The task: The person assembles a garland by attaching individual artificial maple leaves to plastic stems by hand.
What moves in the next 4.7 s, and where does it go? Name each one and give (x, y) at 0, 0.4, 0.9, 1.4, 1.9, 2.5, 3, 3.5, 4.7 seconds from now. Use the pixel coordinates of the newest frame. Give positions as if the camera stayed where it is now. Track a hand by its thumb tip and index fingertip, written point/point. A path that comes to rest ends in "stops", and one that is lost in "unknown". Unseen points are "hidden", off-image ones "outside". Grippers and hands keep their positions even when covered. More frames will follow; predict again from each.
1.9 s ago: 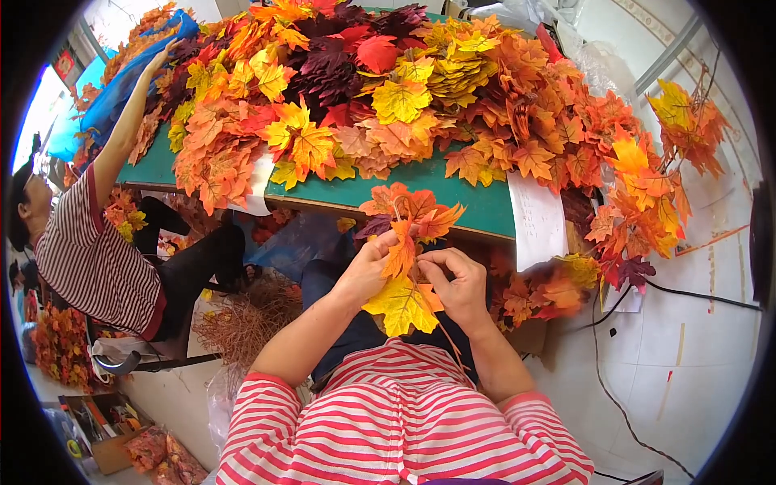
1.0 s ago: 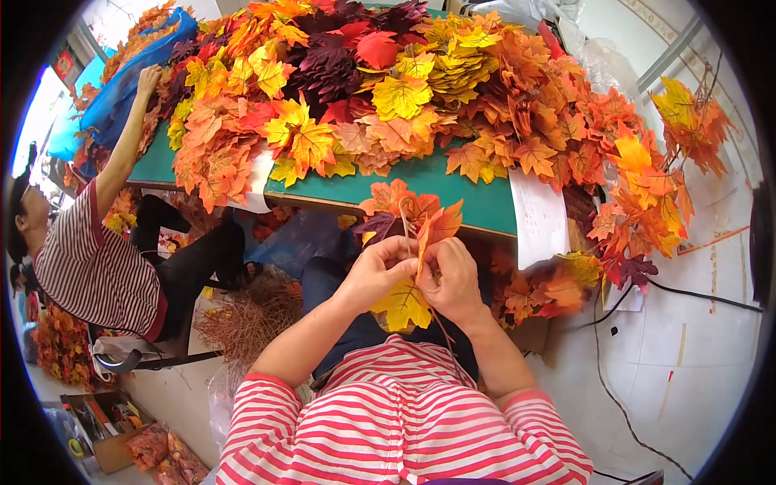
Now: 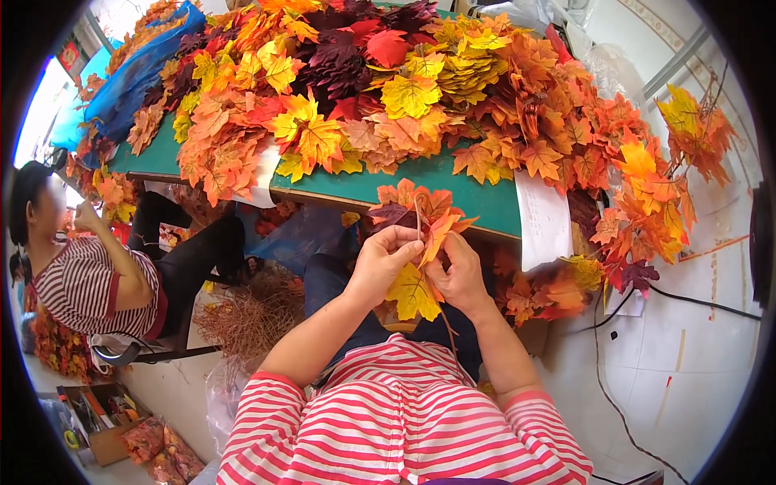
maple leaf garland with brown plastic stem: (415, 252) (416, 254) (414, 252) (414, 251) (414, 245) (416, 239) (421, 226) (427, 225) (394, 192)
left hand: (420, 243)/(419, 236) (421, 247)/(422, 248) (405, 243)/(415, 243) (407, 244)/(416, 242) (400, 220)/(406, 212) (417, 249)/(395, 205) (422, 274)/(435, 256) (419, 252)/(430, 251) (407, 172)/(420, 167)
right hand: (429, 256)/(436, 250) (427, 260)/(428, 257) (425, 255)/(429, 254) (424, 257)/(431, 251) (457, 251)/(451, 242) (470, 267)/(459, 268) (481, 260)/(467, 262) (455, 274)/(434, 277) (600, 135)/(601, 136)

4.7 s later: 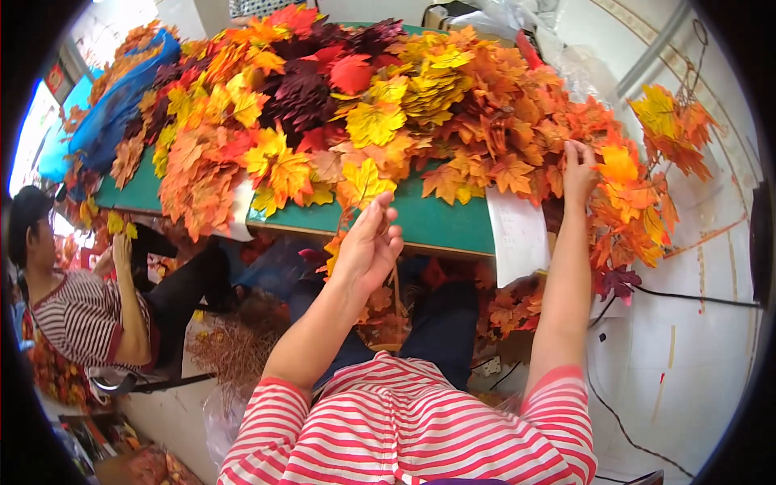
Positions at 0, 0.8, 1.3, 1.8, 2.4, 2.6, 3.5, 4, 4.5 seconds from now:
maple leaf garland with brown plastic stem: (361, 224) (351, 239) (348, 256) (350, 256) (352, 261) (352, 263) (332, 258) (283, 260) (265, 273)
orange artificial maple leaf sprig: (580, 152) (451, 257) (405, 303) (408, 305) (413, 312) (417, 311) hidden hidden hidden
left hand: (372, 204)/(385, 197) (375, 214)/(388, 209) (382, 253)/(391, 252) (386, 256)/(393, 255) (398, 268)/(403, 273) (400, 273)/(403, 280) (317, 270)/(328, 255) (279, 269)/(286, 258) (260, 281)/(267, 269)
right hand: (571, 143)/(572, 143) (457, 221)/(458, 219) (404, 273)/(413, 261) (407, 275)/(417, 268) (410, 277)/(413, 273) (412, 275)/(414, 272) (385, 251)/(378, 223) (382, 172)/(380, 167) (314, 159)/(313, 157)

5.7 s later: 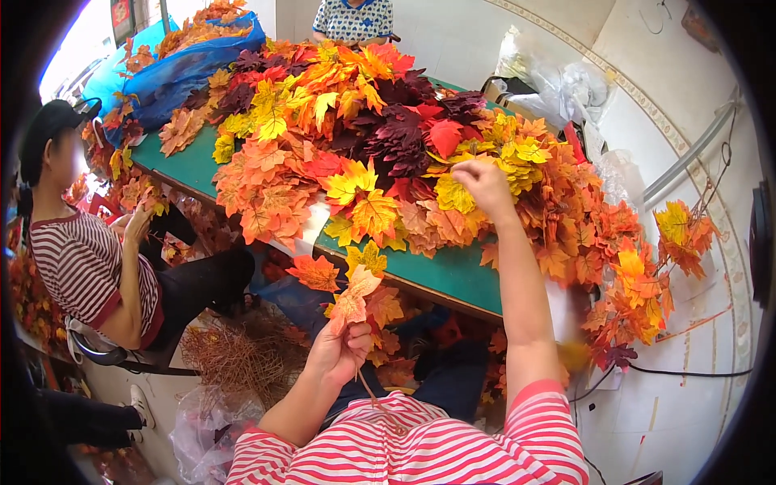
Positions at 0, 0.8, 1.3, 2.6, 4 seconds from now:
maple leaf garland with brown plastic stem: (358, 297) (371, 299) (392, 273) (409, 281) (418, 279)
pale peach artificial maple leaf sprig: (467, 167) (455, 172) (474, 282) (439, 290) (449, 284)
left hand: (342, 307)/(354, 302) (358, 304)/(374, 300) (392, 271)/(407, 269) (417, 275)/(426, 281) (428, 283)/(433, 284)
right hand: (458, 174)/(457, 172) (466, 175)/(463, 171) (493, 283)/(491, 270) (441, 296)/(446, 291) (448, 295)/(452, 284)

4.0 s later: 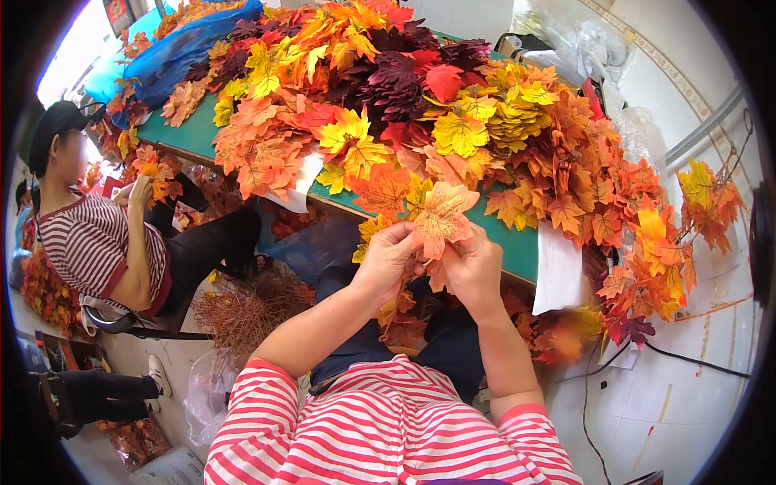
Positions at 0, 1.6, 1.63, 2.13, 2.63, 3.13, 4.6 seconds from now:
maple leaf garland with brown plastic stem: (406, 224) (415, 231) (414, 232) (418, 233) (415, 234) (414, 234) (420, 241)
left hand: (418, 229)/(425, 231) (422, 234)/(428, 227) (420, 233)/(425, 227) (426, 233)/(434, 221) (425, 231)/(432, 221) (425, 251)/(427, 235) (424, 254)/(430, 248)
right hand: (439, 242)/(443, 229) (439, 225)/(434, 205) (439, 225)/(433, 205) (430, 230)/(426, 210) (434, 219)/(431, 202) (435, 215)/(434, 200) (456, 212)/(450, 209)

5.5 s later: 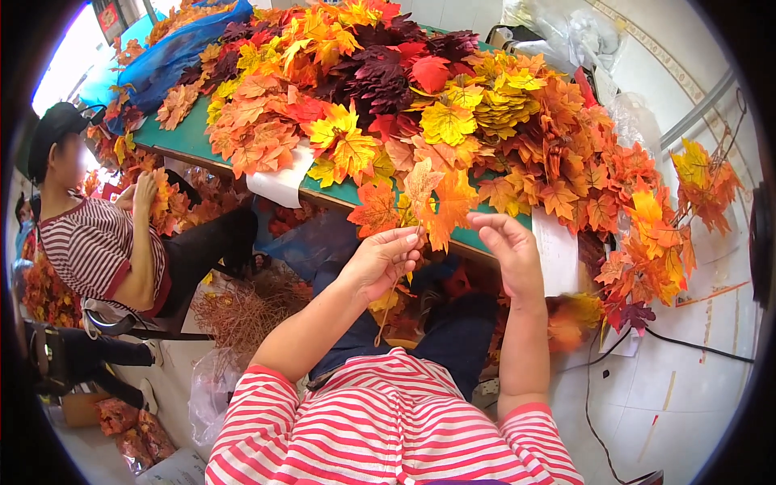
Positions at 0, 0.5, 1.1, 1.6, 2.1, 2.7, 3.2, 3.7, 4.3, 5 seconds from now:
maple leaf garland with brown plastic stem: (410, 224) (409, 225) (415, 227) (420, 230) (422, 228) (420, 236) (423, 242) (420, 273) (422, 278) (428, 276)
pale peach artificial maple leaf sprig: (438, 199) (435, 187) (433, 183) (435, 185) (437, 186) (446, 211) (456, 241) (444, 303) (460, 303) (455, 297)
left hand: (412, 236)/(420, 230) (417, 224)/(425, 218) (431, 222)/(434, 216) unknown
right hand: (484, 230)/(478, 221) (451, 260)/(442, 255) (443, 256)/(435, 254) (440, 256)/(434, 257) (440, 262)/(433, 263) (467, 232)/(471, 223) (468, 262)/(466, 254) (464, 308)/(480, 272) (476, 307)/(480, 300) (467, 308)/(469, 298)

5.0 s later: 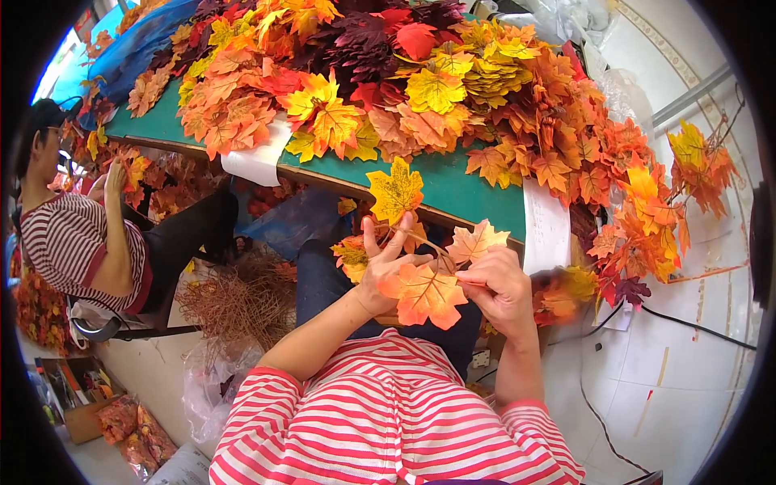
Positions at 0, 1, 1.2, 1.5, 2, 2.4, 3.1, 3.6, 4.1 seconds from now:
maple leaf garland with brown plastic stem: (418, 252) (421, 227) (415, 229) (414, 223) (411, 217) (415, 219) (364, 228) (349, 223) (347, 225)
pale peach artificial maple leaf sprig: (449, 274) (459, 235) (437, 220) (434, 207) (432, 179) (432, 181) (369, 195) (348, 184) (343, 183)
left hand: (426, 274)/(431, 262) (424, 262)/(428, 256) (409, 230)/(418, 220) (411, 221)/(413, 215) (420, 203)/(420, 198) (418, 207)/(419, 202) (335, 220)/(340, 214) (304, 220)/(324, 209) (303, 216)/(324, 206)
right hand: (462, 286)/(465, 275) (490, 206)/(479, 189) (471, 220)/(467, 185) (459, 214)/(456, 189) (455, 238)/(453, 222) (438, 258)/(437, 243) (557, 356)/(551, 317) unknown

